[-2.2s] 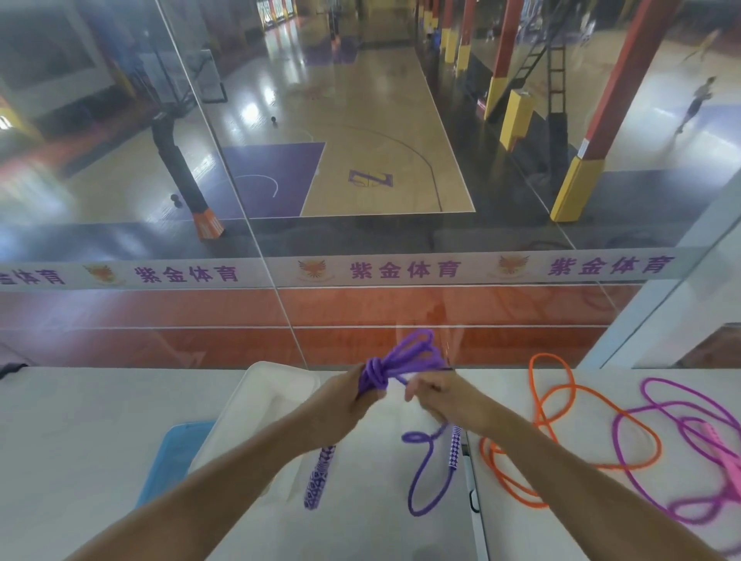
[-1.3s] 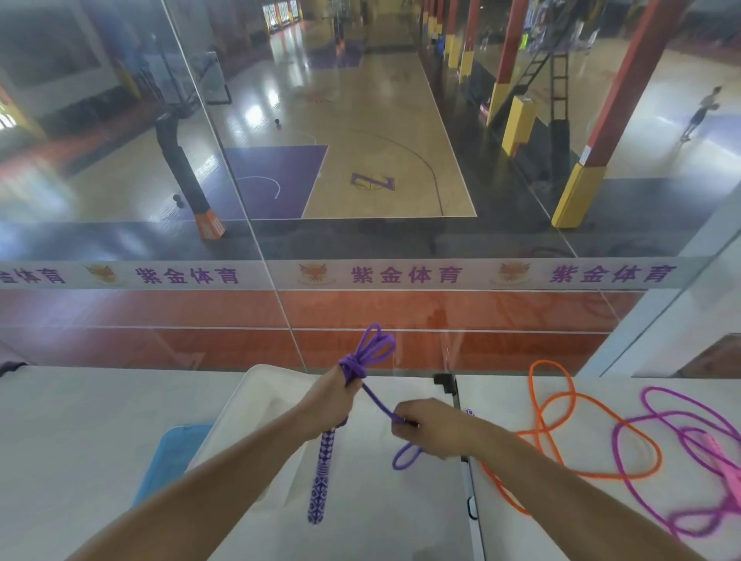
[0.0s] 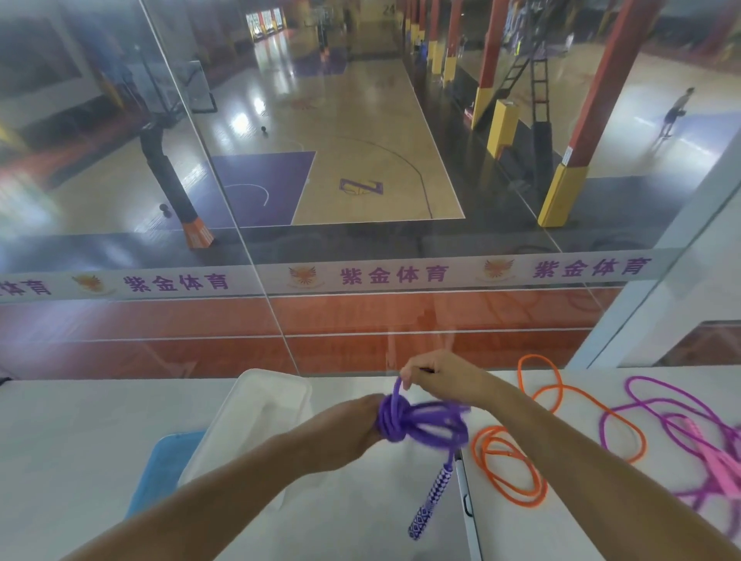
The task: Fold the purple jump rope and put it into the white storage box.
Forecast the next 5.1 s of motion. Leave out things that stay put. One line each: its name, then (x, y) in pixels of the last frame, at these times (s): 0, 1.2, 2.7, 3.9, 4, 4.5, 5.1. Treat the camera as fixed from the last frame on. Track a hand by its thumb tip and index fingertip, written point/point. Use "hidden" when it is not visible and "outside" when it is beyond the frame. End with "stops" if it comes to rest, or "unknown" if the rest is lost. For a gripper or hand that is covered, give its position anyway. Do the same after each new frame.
purple jump rope with patterned handles: (397, 421) (358, 373) (360, 405) (377, 412) (376, 412) (379, 417) (379, 419)
left hand: (388, 423)/(394, 412) (362, 379)/(358, 386) (368, 427)/(368, 424) (387, 437)/(385, 429) (386, 438)/(385, 429) (386, 448)/(387, 447) (379, 447)/(375, 447)
right hand: (404, 373)/(405, 383) (386, 409)/(388, 420) (384, 429)/(394, 442) (371, 423)/(369, 426) (373, 426)/(370, 423) (395, 431)/(400, 434) (395, 429)/(407, 450)

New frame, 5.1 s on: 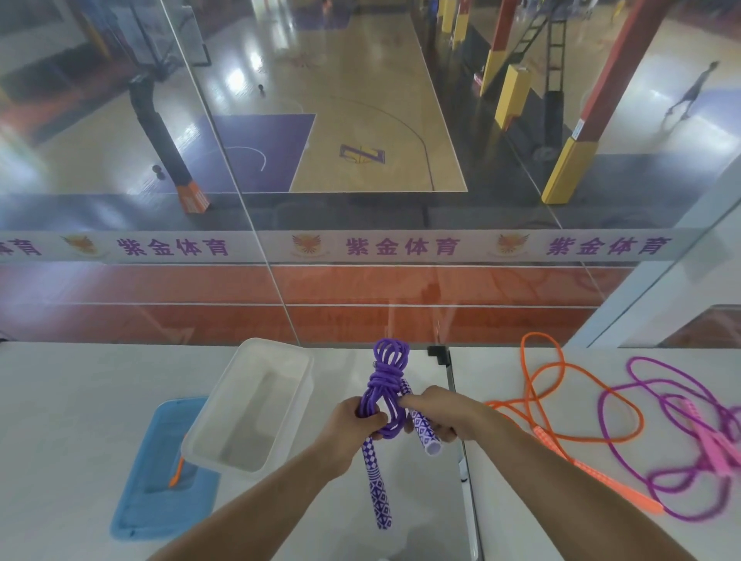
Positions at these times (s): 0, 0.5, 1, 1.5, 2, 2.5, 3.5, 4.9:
purple jump rope with patterned handles: (386, 393) (393, 396) (397, 401) (396, 398) (382, 389) (361, 396) (268, 381) (271, 388)
left hand: (385, 421)/(381, 420) (402, 430)/(393, 428) (399, 434)/(400, 425) (389, 431)/(393, 436) (374, 419)/(380, 423) (358, 410)/(367, 415) (260, 375)/(262, 374) (227, 395)/(220, 405)
right hand: (401, 403)/(413, 425) (412, 379)/(410, 405) (421, 375)/(412, 402) (414, 375)/(412, 396) (379, 400)/(378, 392) (364, 418)/(373, 374) (304, 464)/(306, 470) (251, 420)/(259, 421)

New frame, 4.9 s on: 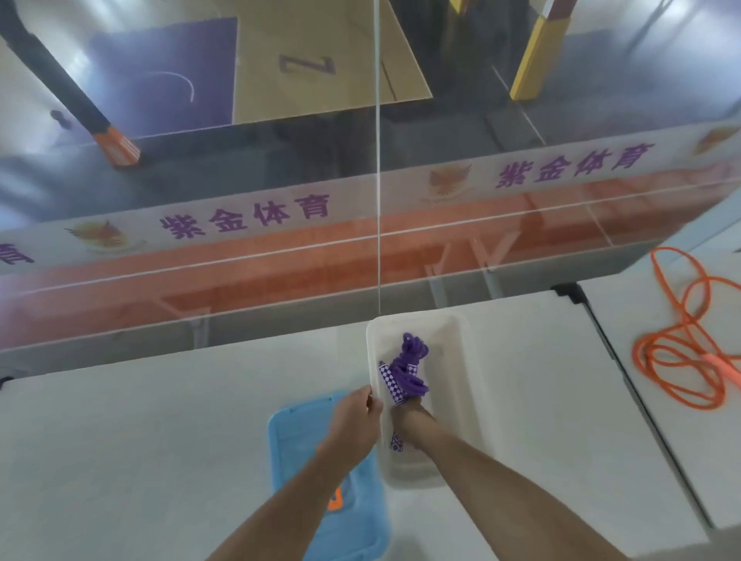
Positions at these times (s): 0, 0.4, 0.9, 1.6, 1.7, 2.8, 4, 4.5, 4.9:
purple jump rope with patterned handles: (405, 372) (420, 377) (419, 377) (418, 377) (422, 378) (417, 378) (411, 354) (390, 370) (389, 372)
left hand: (376, 399)/(372, 413) (379, 397)/(375, 409) (393, 456)/(407, 443) (396, 431)/(397, 422) (398, 417)/(398, 400) (386, 400)/(376, 416) (373, 413)/(355, 374) (377, 416)/(377, 411) (378, 420)/(379, 416)
right hand: (398, 416)/(406, 414) (418, 412)/(424, 415) (421, 373)/(433, 369) (423, 403)/(421, 398) (427, 400)/(423, 394) (436, 391)/(426, 381) (410, 356)/(402, 347) (393, 378)/(404, 373) (389, 411)/(396, 394)

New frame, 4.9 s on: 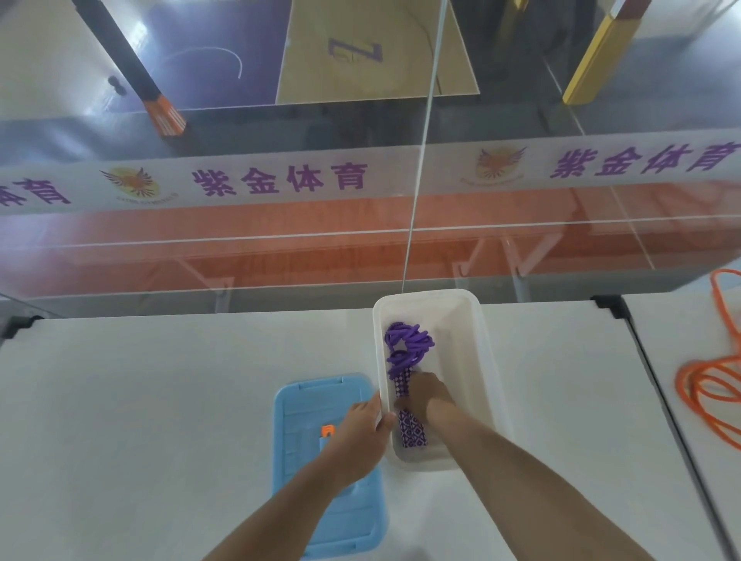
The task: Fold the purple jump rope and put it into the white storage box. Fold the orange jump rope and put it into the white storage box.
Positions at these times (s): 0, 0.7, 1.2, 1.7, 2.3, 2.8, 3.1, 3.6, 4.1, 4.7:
orange jump rope: (714, 377) (714, 377) (714, 377) (714, 377) (714, 377) (714, 377) outside outside outside outside
left hand: (390, 409)/(391, 405) (394, 408)/(382, 389) (499, 382)/(492, 365) outside outside outside outside outside outside outside
right hand: (400, 402)/(410, 386) (429, 409)/(426, 413) (551, 376)/(563, 395) outside outside outside outside outside outside outside

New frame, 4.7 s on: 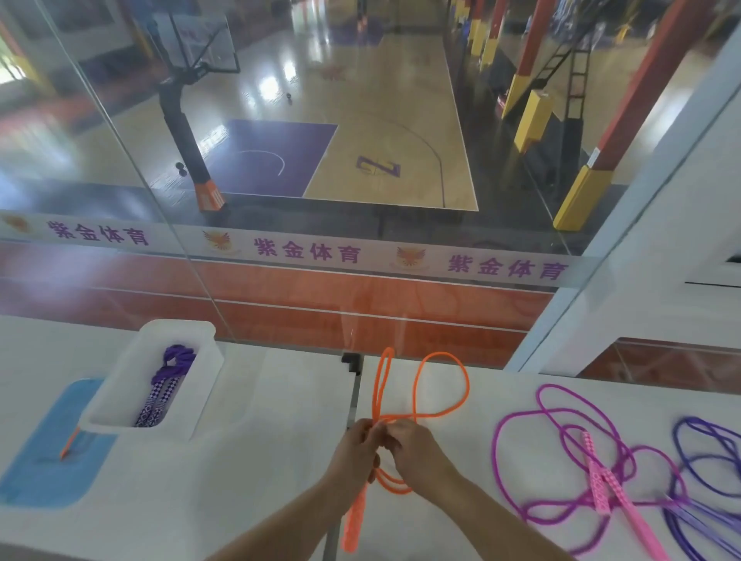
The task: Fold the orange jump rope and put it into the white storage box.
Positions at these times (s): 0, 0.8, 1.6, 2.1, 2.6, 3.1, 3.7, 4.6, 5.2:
orange jump rope: (390, 435) (398, 450) (397, 456) (400, 449) (386, 438) (390, 435) (356, 426) (335, 413) (379, 442)
left hand: (380, 424)/(390, 433) (372, 425)/(379, 443) (380, 459)/(384, 478) (337, 443)/(340, 456) (334, 417)/(338, 428) (374, 427)/(387, 433) (331, 398)/(335, 403) (304, 396)/(306, 403) (371, 427)/(385, 437)
right hand: (381, 432)/(372, 442) (404, 436)/(402, 448) (396, 441)/(396, 456) (434, 411)/(444, 423) (430, 422)/(424, 434) (382, 426)/(382, 445) (422, 434)/(418, 444) (447, 404)/(455, 420) (383, 431)/(370, 436)

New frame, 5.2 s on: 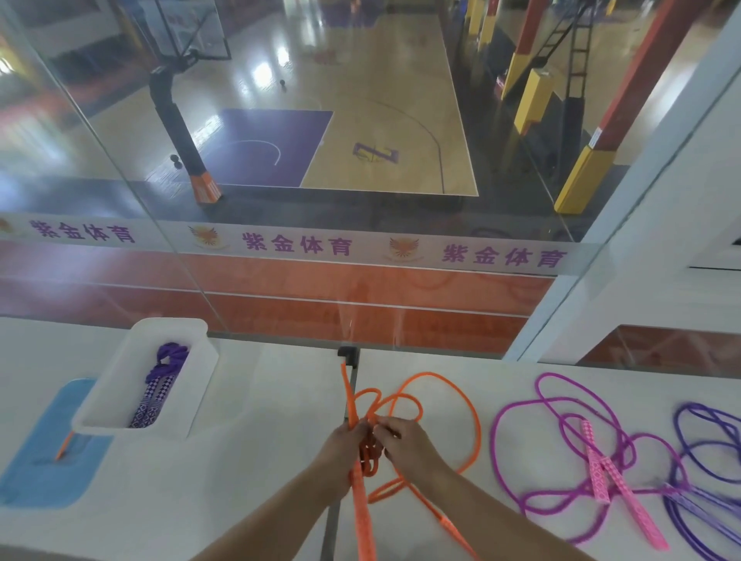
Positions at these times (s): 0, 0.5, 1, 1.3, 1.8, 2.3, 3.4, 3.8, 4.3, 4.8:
orange jump rope: (374, 437) (365, 428) (345, 417) (377, 434) (322, 411) (290, 402) (349, 417) (332, 414) (370, 433) (290, 403)
left hand: (365, 424)/(380, 433) (367, 430)/(373, 437) (342, 405)/(344, 417) (388, 423)/(393, 445) (326, 403)/(327, 415) (294, 391)/(296, 404) (360, 409)/(367, 419) (347, 407)/(345, 416) (390, 439)/(390, 446) (302, 394)/(297, 405)
right hand: (377, 428)/(364, 434) (373, 442)/(380, 462) (392, 435)/(394, 444) (387, 416)/(393, 427) (412, 408)/(423, 420) (432, 411)/(428, 426) (374, 425)/(375, 431) (380, 430)/(380, 437) (376, 423)/(390, 432) (444, 389)/(446, 406)

